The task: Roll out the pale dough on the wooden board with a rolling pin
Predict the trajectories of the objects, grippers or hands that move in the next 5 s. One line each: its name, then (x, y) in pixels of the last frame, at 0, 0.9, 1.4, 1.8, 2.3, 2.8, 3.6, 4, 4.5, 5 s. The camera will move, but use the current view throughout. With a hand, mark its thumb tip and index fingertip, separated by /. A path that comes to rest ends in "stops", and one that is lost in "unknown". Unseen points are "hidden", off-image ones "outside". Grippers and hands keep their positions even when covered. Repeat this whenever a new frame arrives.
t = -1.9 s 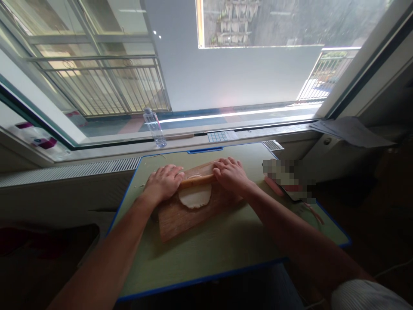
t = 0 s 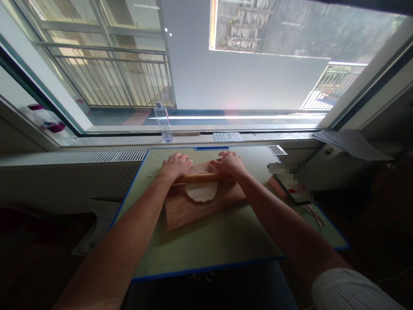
wooden rolling pin: (201, 177) (201, 179) (202, 180) (203, 180) (202, 183) (202, 184) (204, 190) (205, 198) (204, 186) (203, 179)
left hand: (191, 160)/(189, 159) (190, 163)/(188, 160) (190, 164)/(188, 162) (190, 166)/(189, 163) (190, 167)/(190, 165) (190, 170)/(190, 165) (190, 179)/(190, 173) (190, 194)/(190, 182) (191, 175)/(190, 168) (189, 163)/(189, 160)
right hand: (212, 161)/(218, 156) (212, 163)/(218, 159) (213, 164)/(218, 160) (213, 165)/(218, 161) (213, 167)/(216, 160) (213, 169)/(216, 162) (217, 179)/(218, 173) (218, 191)/(222, 178) (215, 173)/(216, 167) (209, 163)/(216, 157)

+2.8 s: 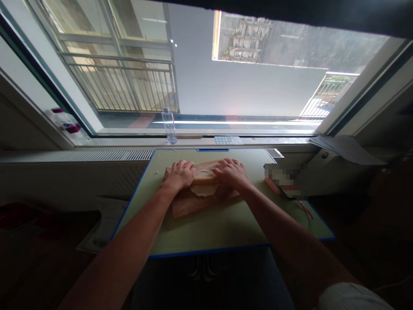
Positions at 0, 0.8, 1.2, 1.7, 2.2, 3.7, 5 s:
wooden rolling pin: (204, 182) (206, 187) (206, 193) (206, 183) (204, 177) (203, 175) (204, 181)
left hand: (193, 168)/(193, 164) (193, 176)/(193, 171) (193, 188)/(193, 178) (194, 172)/(193, 166) (192, 162)/(192, 160) (190, 159)/(190, 158) (191, 170)/(191, 167)
right hand: (214, 168)/(217, 162) (217, 176)/(218, 172) (218, 186)/(222, 176) (215, 171)/(217, 166) (210, 162)/(217, 157) (211, 158)/(219, 155) (216, 170)/(216, 167)

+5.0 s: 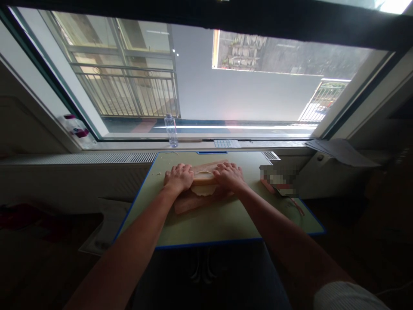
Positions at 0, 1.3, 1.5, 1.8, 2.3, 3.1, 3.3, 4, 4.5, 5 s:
left hand: (191, 171)/(191, 168) (192, 164)/(191, 161) (191, 161)/(190, 160) (191, 159)/(189, 158) (190, 159)/(190, 159) (190, 162)/(191, 162) (190, 163)/(191, 162) (191, 167)/(191, 165) (191, 169)/(191, 168) (191, 173)/(191, 172)
right hand: (215, 171)/(215, 168) (210, 164)/(215, 159) (210, 161)/(216, 156) (209, 160)/(216, 155) (210, 160)/(217, 157) (210, 162)/(217, 159) (209, 163)/(217, 160) (211, 166)/(215, 160) (214, 169)/(217, 163) (215, 174)/(217, 168)

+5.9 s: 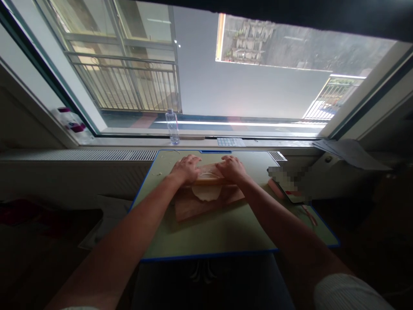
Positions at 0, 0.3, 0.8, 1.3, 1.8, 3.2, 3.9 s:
wooden rolling pin: (208, 182) (206, 180) (206, 180) (206, 182) (206, 184) (207, 189) (208, 195)
left hand: (199, 169)/(200, 159) (195, 164)/(195, 157) (195, 163)/(195, 160) (197, 164)/(196, 163) (198, 166)/(196, 164) (197, 175)/(195, 168) (196, 182)/(195, 176)
right hand: (217, 163)/(221, 158) (216, 161)/(221, 156) (215, 163)/(221, 157) (217, 165)/(221, 161) (217, 166)/(222, 160) (218, 175)/(222, 165) (220, 183)/(223, 174)

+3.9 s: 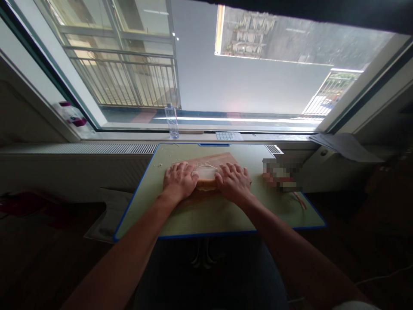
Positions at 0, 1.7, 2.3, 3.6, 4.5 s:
wooden rolling pin: (206, 184) (206, 176) (205, 173) (205, 169) (205, 170)
left hand: (195, 172)/(194, 167) (197, 160)/(194, 157) (195, 156)/(193, 155) (191, 146)/(192, 148) (193, 150)/(193, 151)
right hand: (217, 173)/(220, 165) (218, 162)/(218, 155) (214, 156)/(219, 152) (214, 148)/(216, 148) (215, 152)/(219, 149)

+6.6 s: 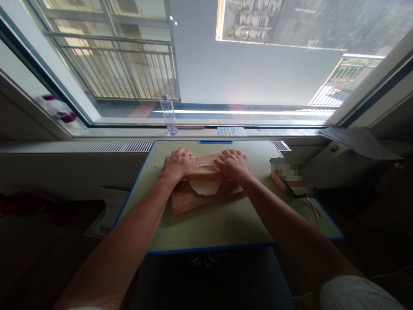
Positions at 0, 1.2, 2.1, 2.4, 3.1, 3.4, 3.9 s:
wooden rolling pin: (205, 175) (205, 178) (207, 188) (206, 194) (205, 189) (205, 185) (205, 182)
left hand: (193, 157)/(191, 156) (193, 164)/(192, 159) (192, 176)/(191, 170) (191, 187)/(190, 175) (191, 181)/(190, 170) (191, 176)/(190, 167) (192, 170)/(190, 161)
right hand: (216, 158)/(221, 154) (216, 166)/(220, 158) (218, 177)/(223, 168) (219, 189)/(226, 175) (217, 182)/(224, 171) (216, 177)/(222, 166) (216, 171)/(220, 163)

